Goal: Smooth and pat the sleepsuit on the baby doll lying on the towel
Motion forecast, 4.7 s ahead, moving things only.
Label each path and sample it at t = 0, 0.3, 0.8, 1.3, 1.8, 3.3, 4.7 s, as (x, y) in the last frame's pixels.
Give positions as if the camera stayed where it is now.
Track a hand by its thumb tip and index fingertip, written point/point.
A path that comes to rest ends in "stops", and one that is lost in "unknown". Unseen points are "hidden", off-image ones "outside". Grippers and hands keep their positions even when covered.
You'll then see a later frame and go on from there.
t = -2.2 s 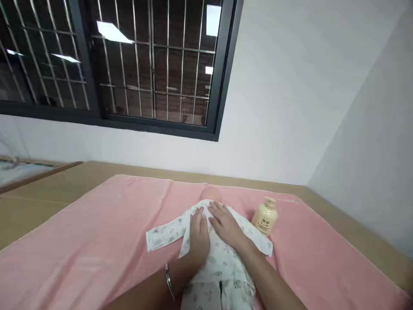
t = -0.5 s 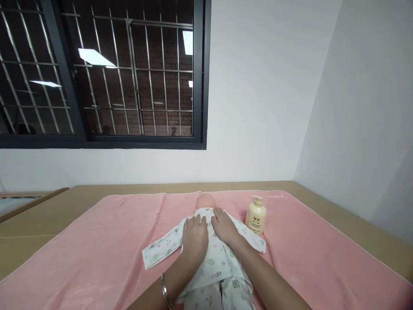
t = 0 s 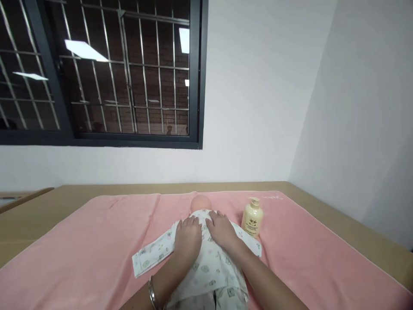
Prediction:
left hand: (197, 226)/(199, 223) (197, 221)/(196, 215) (198, 223)/(195, 215) (201, 224)/(201, 217) (199, 222)/(199, 218) (200, 225)/(200, 221) (190, 222)/(191, 211)
right hand: (208, 219)/(208, 216) (205, 231)/(204, 225) (204, 228)/(204, 218) (206, 221)/(208, 214) (207, 220)/(206, 215) (207, 220)/(207, 216) (199, 225)/(200, 210)

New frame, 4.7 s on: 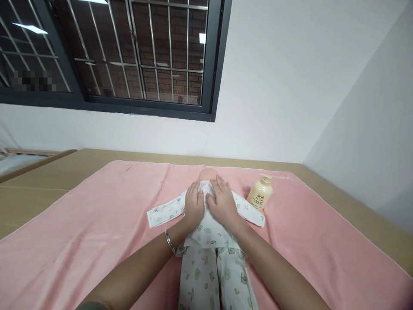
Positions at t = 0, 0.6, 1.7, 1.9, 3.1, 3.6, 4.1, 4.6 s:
left hand: (200, 191)/(200, 181) (203, 192)/(206, 187) (245, 181)/(255, 185) (239, 187)/(247, 192) (204, 177)/(229, 182) (211, 181)/(217, 181) (208, 189)/(208, 188) (205, 190)/(204, 183)
right hand: (208, 194)/(210, 181) (207, 197)/(207, 186) (257, 180)/(258, 179) (259, 179)/(259, 180) (207, 223)/(208, 190) (213, 197)/(212, 177) (211, 203)/(212, 189) (207, 201)/(204, 189)

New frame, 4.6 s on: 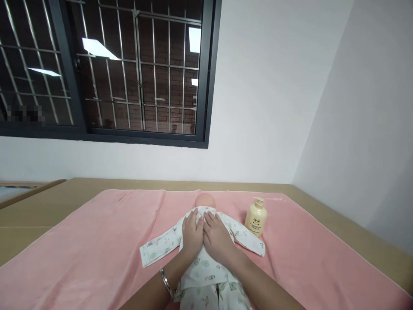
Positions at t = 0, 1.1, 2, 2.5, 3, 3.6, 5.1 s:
right hand: (204, 227)/(200, 214) (206, 223)/(206, 212) (210, 218)/(210, 208) (209, 226)/(205, 213) (209, 228)/(207, 215) (208, 230)/(203, 216) (206, 232)/(203, 218)

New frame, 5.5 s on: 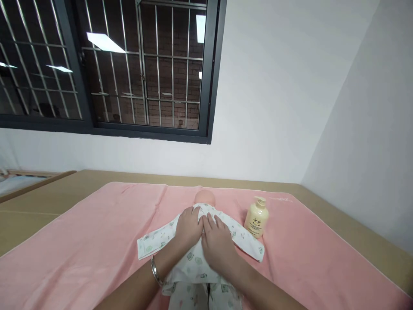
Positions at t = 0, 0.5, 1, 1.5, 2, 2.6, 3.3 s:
baby doll in white patterned sleepsuit: (199, 245) (205, 248) (208, 248) (211, 247) (207, 245) stops
left hand: (201, 216)/(200, 210) (201, 217)/(200, 209) (203, 222)/(202, 212) (203, 222)/(203, 211) (201, 217)/(203, 209) (191, 218)/(191, 204) (200, 226)/(198, 214)
right hand: (206, 229)/(204, 214) (210, 221)/(208, 212) (209, 218)/(207, 209) (210, 217)/(209, 207) (208, 217)/(209, 206) (201, 228)/(198, 212) (201, 230)/(198, 215)

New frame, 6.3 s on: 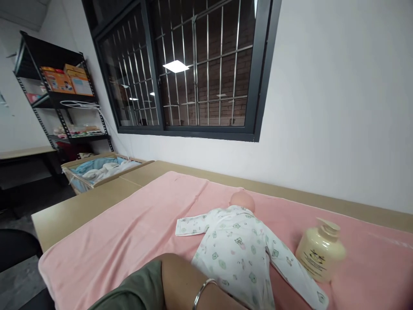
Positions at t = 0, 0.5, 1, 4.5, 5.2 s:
left hand: outside/(306, 305) outside (295, 213)/(295, 207) unknown

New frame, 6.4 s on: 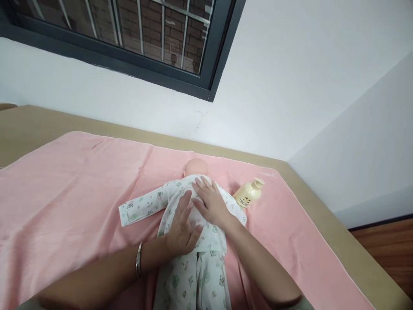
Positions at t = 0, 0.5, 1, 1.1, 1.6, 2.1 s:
baby doll in white patterned sleepsuit: (196, 217) (196, 219) (194, 207) (195, 208) (195, 208) (191, 214)
left hand: (198, 222)/(189, 203) (194, 183)/(199, 179) (192, 187)/(194, 180) (193, 188)/(194, 179) (192, 189)/(194, 178) (191, 186)/(192, 178)
right hand: (193, 202)/(191, 185) (210, 198)/(203, 196) (207, 197)/(204, 188) (209, 195)/(204, 192) (205, 193)/(204, 183) (200, 196)/(198, 183)

